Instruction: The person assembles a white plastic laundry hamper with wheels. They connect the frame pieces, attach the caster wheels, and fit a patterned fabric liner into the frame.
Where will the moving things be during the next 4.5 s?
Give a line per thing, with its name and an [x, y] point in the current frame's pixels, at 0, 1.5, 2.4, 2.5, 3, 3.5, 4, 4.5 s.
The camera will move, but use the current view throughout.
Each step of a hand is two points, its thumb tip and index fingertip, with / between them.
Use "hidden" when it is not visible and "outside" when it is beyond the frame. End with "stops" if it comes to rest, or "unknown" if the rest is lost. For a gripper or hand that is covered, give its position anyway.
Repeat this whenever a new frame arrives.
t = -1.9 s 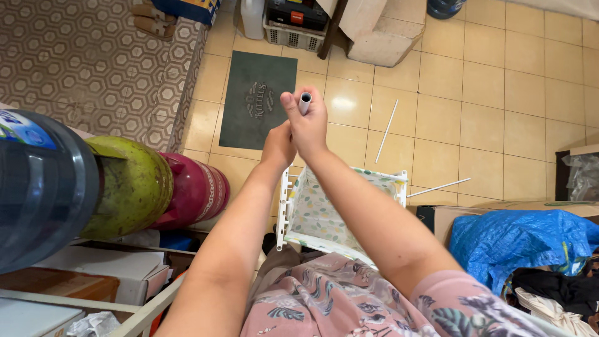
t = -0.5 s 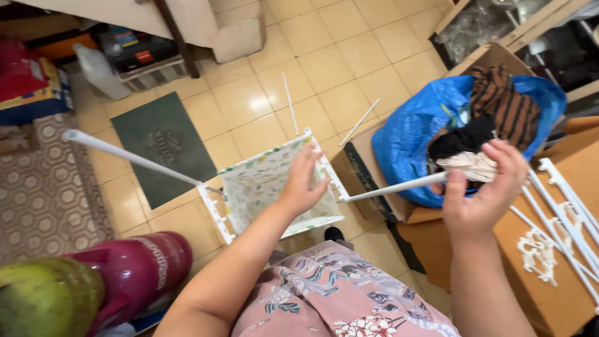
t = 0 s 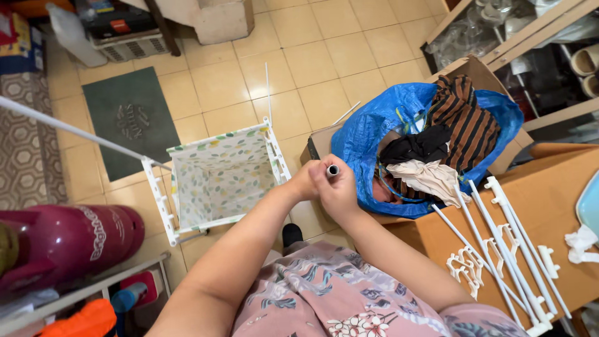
long white pole: [331, 172] [337, 160] [340, 172] [337, 180] [328, 179] [338, 195] stops
short thick white tube: [522, 242] [522, 242] [522, 242] [522, 242] [522, 242] [522, 242] [522, 242] [528, 252]
left hand: [333, 185]/[335, 176] [316, 179]/[315, 175] [311, 181]/[308, 171] [312, 181]/[310, 173] [323, 201]/[308, 191] [449, 257]/[447, 251] [488, 280]/[487, 278] [459, 268]/[458, 264]
right hand: [313, 170]/[316, 175] [304, 166]/[316, 174] [317, 183]/[324, 156] [333, 188]/[343, 165] [406, 251]/[406, 245] [487, 302]/[486, 298] [533, 304]/[541, 296] [546, 288]/[549, 283]

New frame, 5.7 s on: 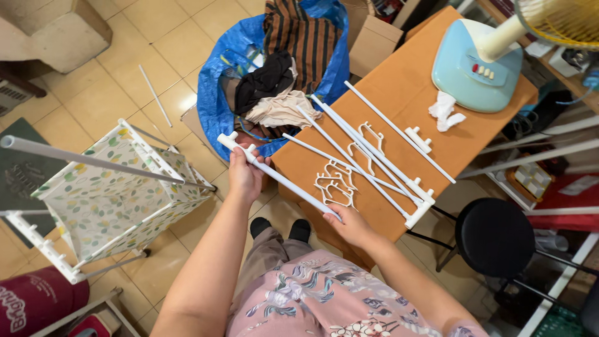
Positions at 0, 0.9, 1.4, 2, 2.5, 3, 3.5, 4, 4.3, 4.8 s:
short thick white tube: [285, 182] [300, 169] [362, 193] [381, 171] [320, 164] [244, 200] [197, 229] [197, 259] [224, 233] [355, 152]
white plastic pronged connector: [236, 146] [255, 113] [275, 117] [320, 164] [314, 160] stops
left hand: [234, 148]/[246, 146] [253, 113]/[265, 117] [278, 123]/[284, 124] [316, 169]/[306, 164] [309, 190]/[311, 185] [250, 202]/[253, 195] [195, 234]/[198, 222] [144, 253]/[154, 250] [178, 223]/[186, 214] [311, 188]/[302, 175]
right hand: [325, 216]/[324, 212] [336, 224]/[339, 216] [369, 229]/[362, 222] [362, 210]/[356, 199] [332, 206]/[328, 195] [273, 230]/[273, 216] [249, 248]/[246, 238] [253, 263]/[249, 253] [280, 244]/[274, 237] [382, 194]/[385, 184]

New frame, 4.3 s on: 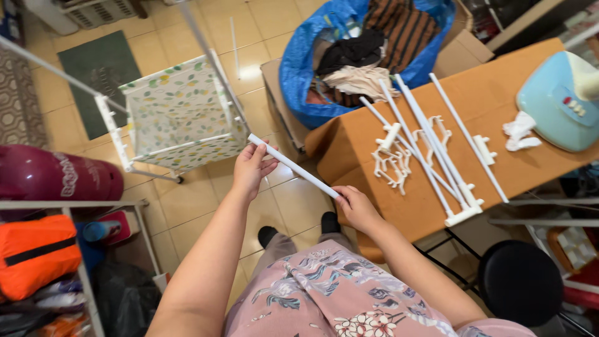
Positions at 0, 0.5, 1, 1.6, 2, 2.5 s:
short thick white tube: [297, 168] [431, 144] [454, 145] [461, 146] stops
left hand: [263, 145]/[268, 142] [376, 165]/[370, 151] [401, 165]/[390, 152] [400, 166]/[392, 153] [390, 173]/[384, 163] [331, 162]/[326, 154]
right hand: [338, 198]/[334, 191] [441, 193]/[447, 186] [462, 179]/[467, 170] [454, 174]/[463, 159] [426, 177]/[430, 162] [392, 171]/[394, 155]

